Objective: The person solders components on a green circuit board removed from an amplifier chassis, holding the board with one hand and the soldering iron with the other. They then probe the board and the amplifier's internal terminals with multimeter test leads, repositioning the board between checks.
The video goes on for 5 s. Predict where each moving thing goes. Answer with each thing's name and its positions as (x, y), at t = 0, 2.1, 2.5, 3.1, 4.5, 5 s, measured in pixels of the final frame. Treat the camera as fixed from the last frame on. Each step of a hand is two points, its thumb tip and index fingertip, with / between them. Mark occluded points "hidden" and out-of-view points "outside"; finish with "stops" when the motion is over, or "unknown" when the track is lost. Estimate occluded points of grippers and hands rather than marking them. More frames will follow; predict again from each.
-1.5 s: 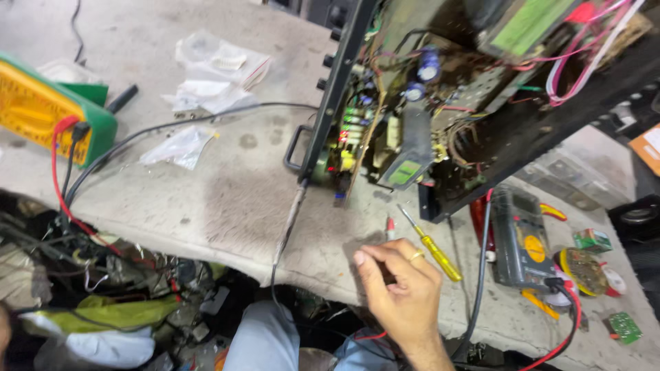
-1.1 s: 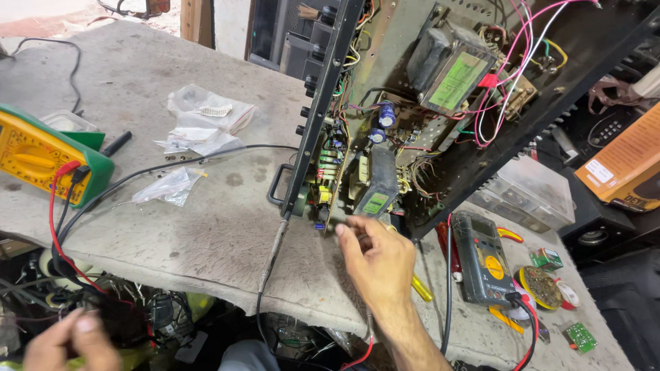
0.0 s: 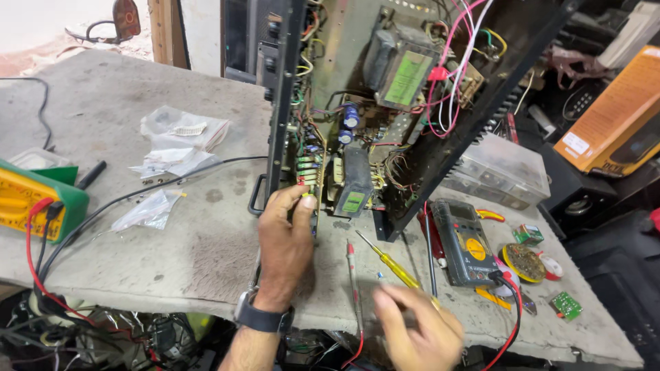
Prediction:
green circuit board with LEDs: (313, 173) (288, 179) (283, 174) (271, 173) stops
blue-grey soldering iron: hidden (606, 283) (421, 301) (359, 258) (352, 259) (352, 256)
left hand: (311, 199)/(306, 187) (308, 210)/(278, 181) (290, 207)/(277, 188) (283, 215)/(266, 192) stops
right hand: (383, 297)/(391, 286) (606, 283)/(605, 287) (419, 344)/(439, 301) (358, 276)/(371, 259) (354, 276)/(368, 258) (355, 272)/(365, 257)

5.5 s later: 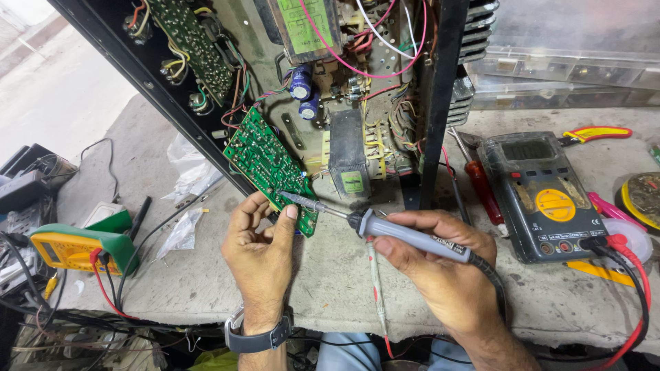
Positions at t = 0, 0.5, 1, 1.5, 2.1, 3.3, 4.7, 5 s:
right hand: (384, 246)/(389, 220) (377, 255)/(389, 227) (378, 257)/(391, 231) (380, 257)/(393, 233) (382, 256)/(393, 231) (378, 245)/(391, 218) (373, 259)/(391, 234) (375, 260)/(391, 233)

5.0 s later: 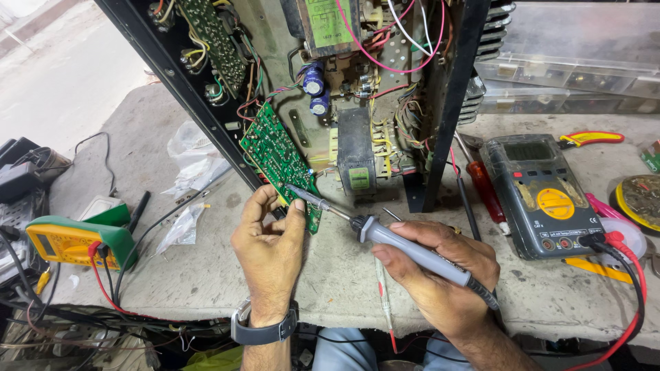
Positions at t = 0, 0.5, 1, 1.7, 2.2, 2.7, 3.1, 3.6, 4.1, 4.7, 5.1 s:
green circuit board with LEDs: (279, 164) (280, 163) (280, 163) (279, 163) (286, 156) (304, 161) (308, 155) (300, 156) (292, 162) (287, 161) (286, 161)
blue-grey soldering iron: (379, 233) (379, 234) (381, 237) (378, 241) (411, 227) (459, 194) (459, 199) (440, 208) (417, 214) (396, 223) (394, 225)
left hand: (298, 204)/(280, 186) (299, 205)/(278, 186) (299, 207)/(277, 184) (297, 204)/(283, 180) (308, 196)/(288, 178) (323, 193)/(292, 175) (323, 194)/(300, 180) (318, 194)/(294, 178) (311, 197)/(291, 180) (301, 201)/(285, 180) (301, 202)/(285, 181)
right hand: (381, 255)/(397, 229) (381, 257)/(397, 230) (383, 255)/(402, 232) (378, 260)/(396, 232) (412, 239)/(427, 219) (472, 204)/(474, 187) (470, 208)/(477, 190) (450, 218)/(456, 199) (425, 227)/(432, 208) (398, 238)/(411, 215) (395, 241)/(409, 219)

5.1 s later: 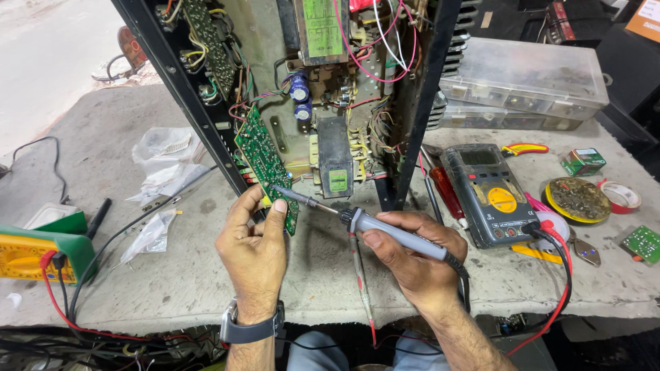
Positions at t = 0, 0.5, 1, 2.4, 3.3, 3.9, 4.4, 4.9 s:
green circuit board with LEDs: (266, 165) (265, 166) (264, 165) (266, 165) (266, 165) (311, 149) (315, 137) (320, 144)
blue-grey soldering iron: (369, 224) (362, 233) (358, 233) (364, 231) (368, 227) (460, 225) (504, 216) (501, 217)
left hand: (280, 205)/(264, 184) (279, 205)/(264, 186) (279, 206)/(266, 188) (277, 204)/(266, 185) (279, 204)/(266, 183) (329, 195)/(299, 172) (340, 185)/(313, 167) (341, 189)/(311, 169)
right hand: (371, 238)/(383, 218) (362, 252)/(377, 226) (359, 255)/(374, 231) (363, 249)/(376, 227) (373, 244)/(384, 221) (479, 242)/(484, 218) (527, 237)/(511, 214) (529, 237)/(522, 230)

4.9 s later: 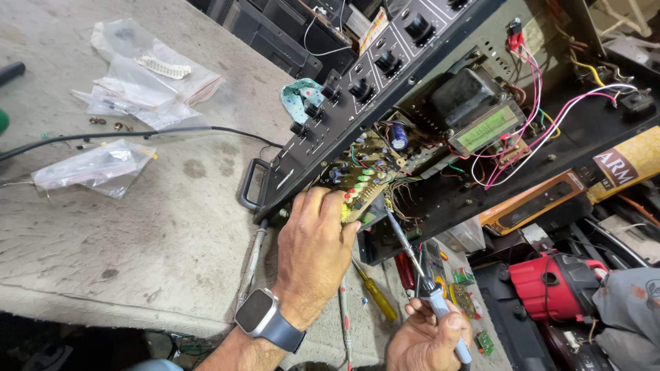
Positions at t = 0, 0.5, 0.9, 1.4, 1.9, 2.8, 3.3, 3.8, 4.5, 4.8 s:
green circuit board with LEDs: (363, 183) (352, 182) (352, 183) (317, 180) (287, 170) (292, 165) (302, 171) (342, 178) (358, 180) (360, 183)
blue-grey soldering iron: (436, 299) (424, 302) (425, 302) (384, 303) (370, 295) (367, 290) (363, 292) (394, 283) (438, 299) (439, 294)
left hand: (357, 229)/(343, 198) (345, 228)/(330, 197) (349, 226)/(333, 195) (304, 208)/(300, 196) (274, 197)/(271, 188) (287, 209)/(283, 187) (304, 213)/(291, 186) (340, 214)/(327, 192) (357, 219)/(336, 188) (357, 222)/(337, 194)
right hand: (459, 322)/(441, 313) (448, 326)/(435, 306) (450, 325)/(435, 306) (398, 321)/(397, 302) (376, 306)/(382, 292) (370, 308)/(375, 290) (372, 306)/(369, 292) (413, 302)/(404, 286) (462, 321)/(440, 298) (469, 318)/(442, 291)

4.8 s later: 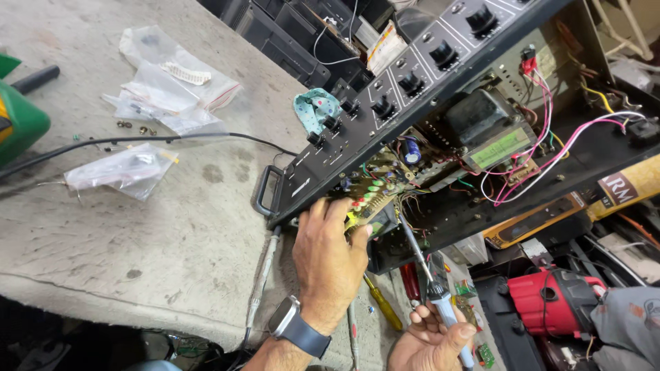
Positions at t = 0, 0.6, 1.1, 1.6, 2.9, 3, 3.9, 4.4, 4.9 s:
green circuit board with LEDs: (371, 194) (326, 180) (310, 176) stops
blue-grey soldering iron: (443, 306) (415, 274) (380, 269) (376, 272) (372, 267) (372, 267) (370, 266) (386, 273) (381, 261)
left hand: (367, 231)/(349, 203) (321, 218)/(318, 197) (303, 209)/(304, 190) (306, 212)/(303, 193) (303, 210)/(299, 192) stops
right hand: (473, 331)/(446, 302) (433, 290)/(422, 275) (383, 283)/(382, 268) (377, 283)/(380, 270) (380, 280)/(372, 264) (380, 280)/(374, 265) (379, 281)/(373, 265) (391, 285)/(389, 273) (388, 270)/(382, 265)

